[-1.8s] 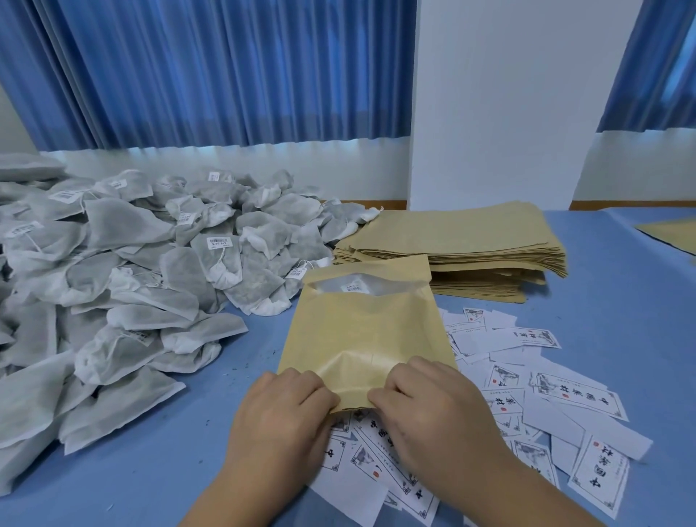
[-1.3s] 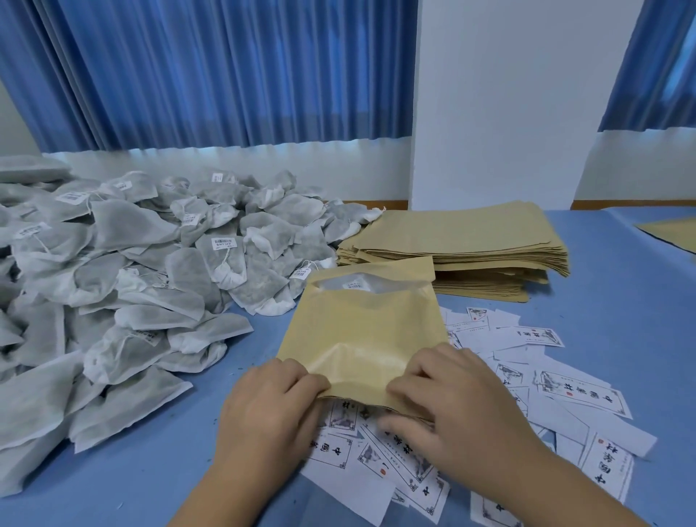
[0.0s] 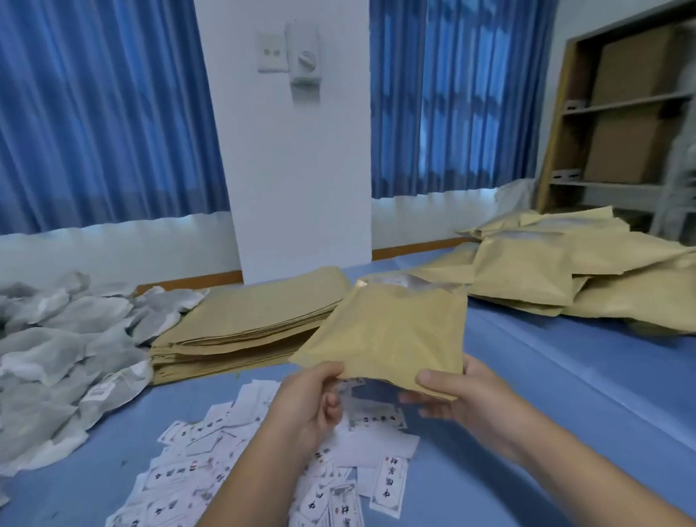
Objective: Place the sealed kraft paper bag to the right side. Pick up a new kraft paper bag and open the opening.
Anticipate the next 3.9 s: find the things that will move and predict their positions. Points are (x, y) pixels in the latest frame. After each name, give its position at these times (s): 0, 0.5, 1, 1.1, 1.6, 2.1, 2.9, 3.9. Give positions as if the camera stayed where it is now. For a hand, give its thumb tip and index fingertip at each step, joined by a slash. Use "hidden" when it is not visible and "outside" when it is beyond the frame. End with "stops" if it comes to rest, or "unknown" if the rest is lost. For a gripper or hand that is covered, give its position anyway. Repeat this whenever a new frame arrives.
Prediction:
kraft paper bag with window: (391, 331) (517, 278) (552, 320) (552, 320) (552, 320) hidden hidden hidden
kraft paper bag with window: (259, 304) (259, 304) (259, 304) (259, 304) (259, 304) (256, 301) (261, 317) (227, 343)
left hand: (345, 370)/(338, 372) (480, 312)/(472, 303) (436, 334)/(443, 334) (419, 338)/(429, 336) (216, 374)/(224, 376) (165, 421)/(178, 416) (132, 385)/(154, 384) (161, 392)/(175, 375)
right hand: (415, 380)/(404, 363) (524, 317)/(520, 299) (475, 354)/(473, 356) (460, 354)/(459, 355) (304, 369)/(302, 372) (228, 343)/(220, 319) (268, 348)/(249, 344) (262, 346)/(262, 323)

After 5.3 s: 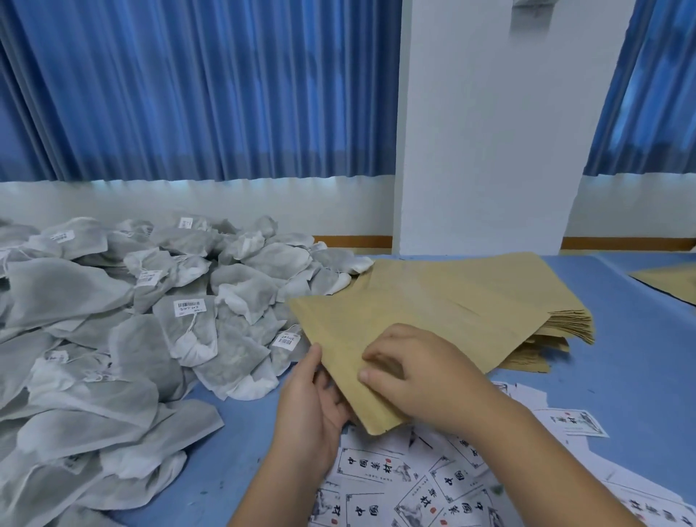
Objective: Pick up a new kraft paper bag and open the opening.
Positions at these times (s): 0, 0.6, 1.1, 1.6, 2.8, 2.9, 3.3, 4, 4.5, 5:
kraft paper bag with window: (424, 321) (438, 318) (439, 319) (438, 323) (424, 320) (424, 320) (418, 320) (394, 329) (387, 326) (428, 333)
left hand: (323, 346)/(347, 343) (356, 345)/(375, 342) (370, 356)/(377, 360) (364, 359)/(370, 363) (369, 352)/(368, 365) (370, 356)/(365, 372) (360, 372)/(353, 381) (346, 375)/(352, 353) (347, 371)/(354, 356) (331, 371)/(333, 335)
right hand: (356, 369)/(357, 356) (352, 359)/(364, 352) (370, 354)/(374, 359) (348, 377)/(361, 362) (372, 348)/(369, 354) (373, 351)/(370, 356) (375, 356)/(377, 363) (346, 365)/(343, 369) (360, 372)/(343, 327) (379, 361)/(347, 341)

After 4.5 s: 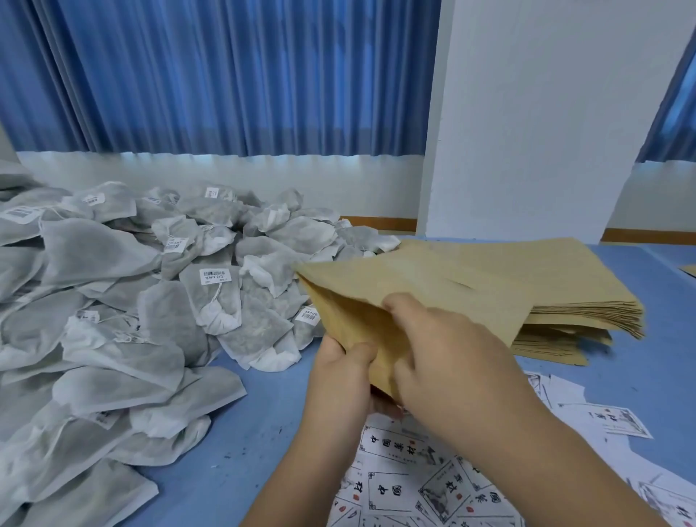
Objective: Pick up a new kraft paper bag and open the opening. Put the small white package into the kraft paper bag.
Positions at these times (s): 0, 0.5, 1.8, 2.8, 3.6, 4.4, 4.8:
kraft paper bag with window: (424, 304) (469, 314) (477, 312) (480, 310) (512, 316) (540, 315) (529, 312)
small white sachet: (212, 297) (212, 297) (227, 302) (245, 306) (422, 316) (425, 325) (422, 319)
left hand: (374, 349)/(382, 334) (357, 348)/(361, 312) (264, 310)/(236, 295) (260, 325)/(223, 290) (397, 345)/(433, 302) (440, 336)/(437, 305) (429, 332)/(447, 295)
right hand: (391, 351)/(375, 303) (412, 340)/(377, 318) (409, 337)/(372, 300) (414, 336)/(375, 305) (451, 306)/(428, 291) (437, 307)/(412, 284) (442, 300)/(420, 275)

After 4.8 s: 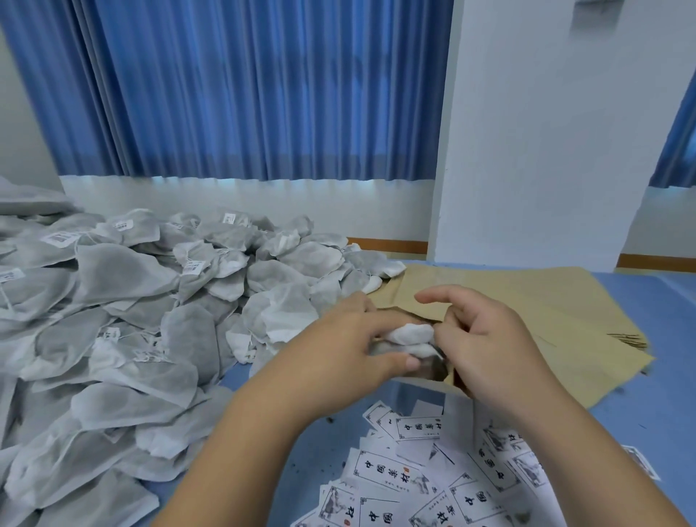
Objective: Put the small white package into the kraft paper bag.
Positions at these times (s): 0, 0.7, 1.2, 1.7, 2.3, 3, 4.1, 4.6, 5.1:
kraft paper bag with window: (517, 342) (517, 340) (519, 338) (518, 339) (516, 337) (483, 332) (513, 341) (504, 338) (508, 335)
small white sachet: (408, 346) (415, 349) (408, 355) (411, 353) (409, 362) hidden hidden hidden hidden
small white sachet: (282, 369) (282, 369) (284, 367) (317, 390) (321, 447) hidden (320, 429) (316, 399) (408, 394)
left hand: (419, 358)/(437, 323) (282, 299)/(240, 282) (282, 331)/(268, 320) (295, 379)/(310, 352) (435, 378)/(414, 365) (430, 374)/(422, 394) (334, 471)/(339, 379) (317, 401)/(320, 352) (404, 406)/(409, 367)
right hand: (435, 327)/(411, 303) (437, 329)/(419, 304) (433, 337)/(414, 311) (439, 334)/(415, 307) (427, 344)/(398, 317) (429, 334)/(403, 298) (439, 335)/(414, 306) (436, 337)/(412, 310) (431, 341)/(403, 312)

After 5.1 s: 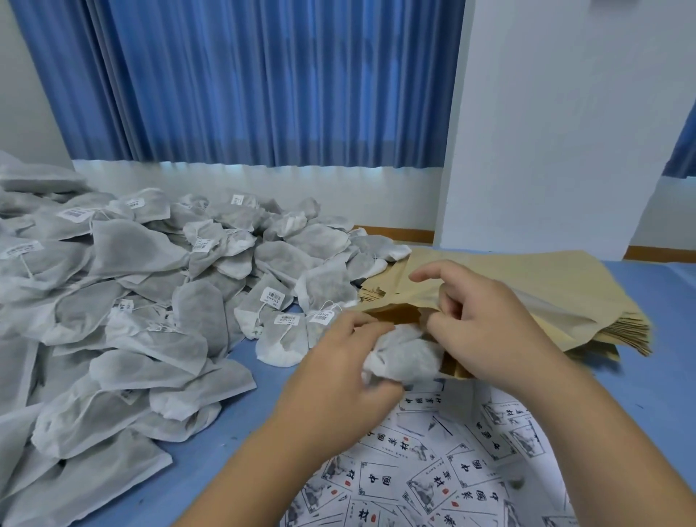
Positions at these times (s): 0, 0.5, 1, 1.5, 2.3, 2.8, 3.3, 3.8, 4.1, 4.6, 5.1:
kraft paper bag with window: (506, 310) (550, 311) (545, 317) (508, 307) (512, 306) (507, 308) (515, 307) (503, 306) (473, 320) (486, 305) (495, 307)
small white sachet: (405, 356) (426, 297) (425, 316) (441, 323) (469, 334) (474, 334) (482, 331) hidden hidden hidden hidden
small white sachet: (326, 321) (326, 321) (326, 321) (326, 321) (349, 324) (355, 331) (407, 330) (450, 306) (462, 311) (481, 318) (495, 314)
left hand: (402, 375)/(409, 341) (443, 313)/(421, 293) (419, 318)/(418, 333) (444, 338)/(457, 360) (335, 341)/(327, 323) (345, 323)/(341, 328) (390, 295)/(372, 311) (442, 314)/(443, 321) (423, 311)/(433, 312) (441, 346)/(440, 368) (468, 405)/(433, 397)
right hand: (430, 315)/(403, 286) (451, 296)/(431, 266) (442, 298)/(414, 268) (446, 301)/(420, 267) (464, 291)/(446, 265) (475, 288)/(456, 263) (481, 282)/(464, 256) (458, 286)/(438, 254) (428, 298)/(401, 268) (492, 274)/(480, 244) (507, 272)/(495, 245)

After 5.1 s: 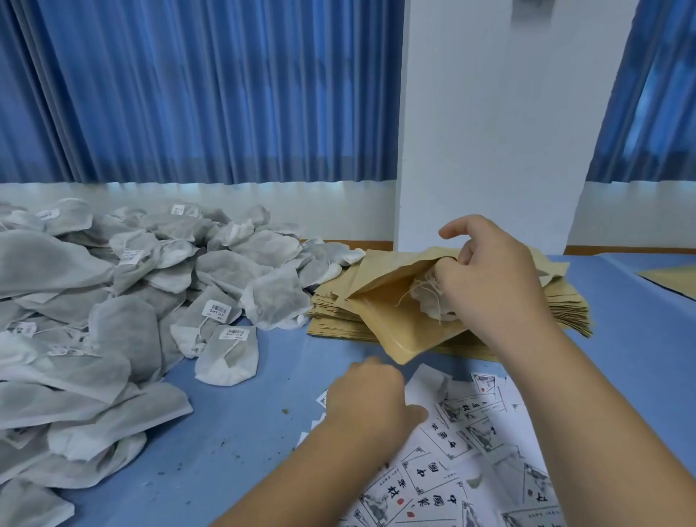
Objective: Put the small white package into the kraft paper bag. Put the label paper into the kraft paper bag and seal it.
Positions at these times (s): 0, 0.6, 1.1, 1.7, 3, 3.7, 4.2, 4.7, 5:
kraft paper bag with window: (440, 296) (441, 294) (441, 295) (443, 293) (427, 304) (357, 308) (332, 394) (349, 408) (345, 413)
small white sachet: (433, 297) (438, 294) (432, 295) (433, 293) (404, 318) (308, 313) (300, 451) hidden hidden
white label paper: (424, 393) (416, 414) (426, 409) (422, 430) (417, 358) (326, 336) (325, 438) hidden hidden
left hand: (425, 404)/(389, 400) (388, 368)/(390, 379) (419, 419)/(410, 405) (409, 420)/(414, 407) (365, 368)/(385, 384) (325, 295)/(325, 269) (290, 430)/(335, 357) (289, 503)/(366, 438) outside/(370, 485)
right hand: (449, 258)/(436, 232) (451, 259)/(438, 232) (447, 263)/(435, 237) (447, 262)/(435, 236) (414, 266)/(381, 236) (353, 270)/(329, 230) (367, 395)/(362, 374) outside/(360, 474) outside/(346, 486)

